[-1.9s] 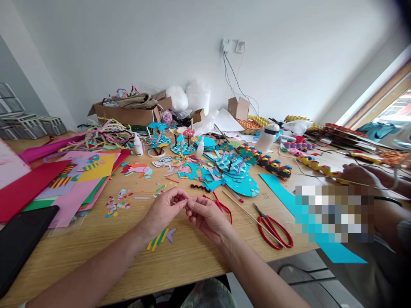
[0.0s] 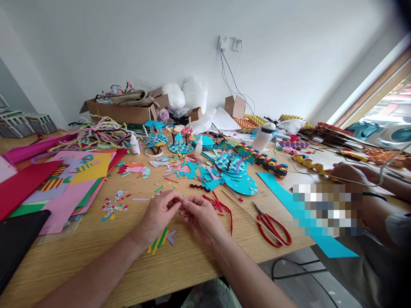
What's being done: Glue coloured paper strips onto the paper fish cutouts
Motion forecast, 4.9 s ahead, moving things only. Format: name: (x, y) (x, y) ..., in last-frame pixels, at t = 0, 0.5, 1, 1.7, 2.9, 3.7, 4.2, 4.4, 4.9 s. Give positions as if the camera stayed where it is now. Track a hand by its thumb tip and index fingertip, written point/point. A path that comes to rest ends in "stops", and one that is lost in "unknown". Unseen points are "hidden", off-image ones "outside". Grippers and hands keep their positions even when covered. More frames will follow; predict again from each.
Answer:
red-handled scissors: (270, 225) (270, 225) (270, 225) (270, 225) (270, 225) (265, 219) (270, 225) (275, 224) (220, 244)
left hand: (181, 203)/(184, 203) (180, 205)/(185, 205) (184, 210)/(186, 210) (183, 207)/(185, 204) (184, 208)/(183, 210) (186, 207)/(182, 209) stops
right hand: (183, 199)/(182, 205) (184, 201)/(183, 205) (185, 207)/(183, 210) (185, 204)/(185, 208) (185, 207)/(184, 210) (263, 225)/(263, 233) (276, 229)/(277, 232) (279, 229)/(277, 230) (215, 242)/(219, 251)

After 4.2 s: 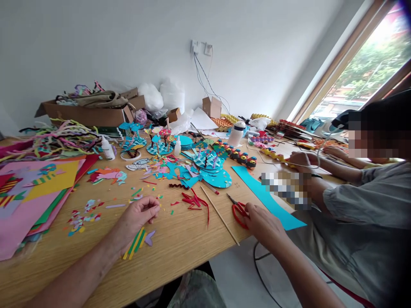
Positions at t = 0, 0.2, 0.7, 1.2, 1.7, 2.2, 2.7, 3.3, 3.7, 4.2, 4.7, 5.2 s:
red-handled scissors: (240, 211) (244, 210) (192, 235) (170, 227) (170, 228) (171, 230) (172, 231) (188, 227) (224, 213) (236, 216) stops
tiny yellow paper piece: (161, 204) (159, 205) (161, 206) (156, 200) (156, 202) (157, 203) (159, 205) (158, 205) (160, 210) (156, 213) (150, 214) (153, 212)
left hand: (163, 208)/(159, 210) (162, 207)/(159, 210) (163, 208)/(160, 209) (157, 201)/(155, 203) (158, 203)/(155, 205) (160, 205)/(156, 207) (162, 206)/(158, 208) (162, 207)/(158, 209) (163, 212)/(158, 215) (159, 215)/(154, 219) (154, 216)/(153, 219) (156, 213)/(157, 216)
right hand: (246, 214)/(247, 217) (248, 214)/(247, 215) (191, 234)/(195, 242) (170, 224)/(174, 230) (169, 225)/(174, 231) (170, 227)/(174, 235) (172, 227)/(174, 235) (187, 225)/(190, 227) (221, 210)/(227, 215) (228, 207)/(227, 211) (161, 215)/(157, 216) (156, 211)/(151, 214)

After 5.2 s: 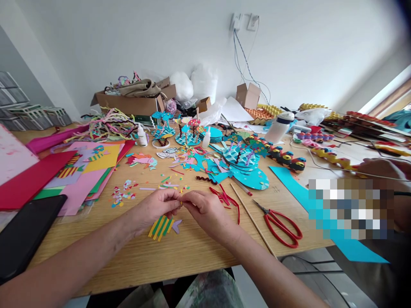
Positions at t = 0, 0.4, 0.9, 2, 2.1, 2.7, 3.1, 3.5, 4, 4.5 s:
tiny yellow paper piece: (181, 202) (179, 204) (179, 199) (173, 200) (173, 200) (170, 199) (166, 197) (162, 199) (159, 203) (158, 205)
left hand: (185, 204)/(185, 206) (187, 209)/(186, 212) (177, 202)/(179, 201) (170, 203)/(170, 210) (170, 203)/(170, 210) (169, 202)/(171, 206) (167, 200)/(169, 204) (161, 201)/(162, 206) (159, 207)/(157, 211) (155, 208)/(154, 212)
right hand: (185, 202)/(179, 203) (186, 207)/(181, 209) (178, 199)/(180, 202) (180, 201)/(177, 206) (179, 201)/(176, 206) (173, 199)/(173, 205) (169, 198)/(168, 203) (168, 201)/(165, 206) (165, 204)/(163, 209) (162, 205)/(162, 211)

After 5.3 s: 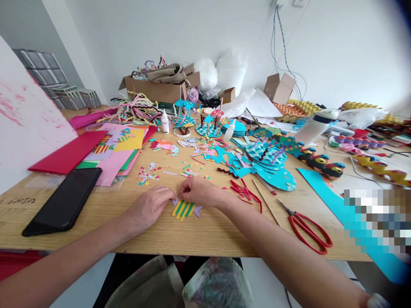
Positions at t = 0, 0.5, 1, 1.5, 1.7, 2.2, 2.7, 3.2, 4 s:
left hand: (168, 197)/(175, 202) (168, 198)/(178, 203) (167, 199)/(178, 203) (169, 200)/(180, 203) (169, 199)/(179, 203) (166, 198)/(178, 202) (168, 199)/(179, 202) (176, 197)/(180, 201) (177, 198)/(180, 201)
right hand: (184, 197)/(181, 200) (183, 197)/(181, 199) (183, 197)/(181, 199) (182, 197)/(181, 198) (183, 195)/(182, 198) (188, 193)/(184, 198) (195, 207)/(181, 202) (193, 203)/(188, 207) (187, 213)/(185, 218)

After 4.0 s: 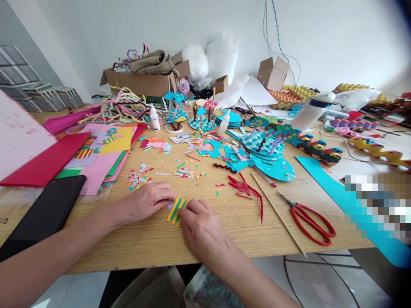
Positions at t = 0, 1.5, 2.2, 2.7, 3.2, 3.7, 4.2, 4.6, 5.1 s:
left hand: (172, 201)/(176, 205) (163, 207)/(173, 208) stops
right hand: (184, 218)/(181, 222) (176, 198)/(174, 199) stops

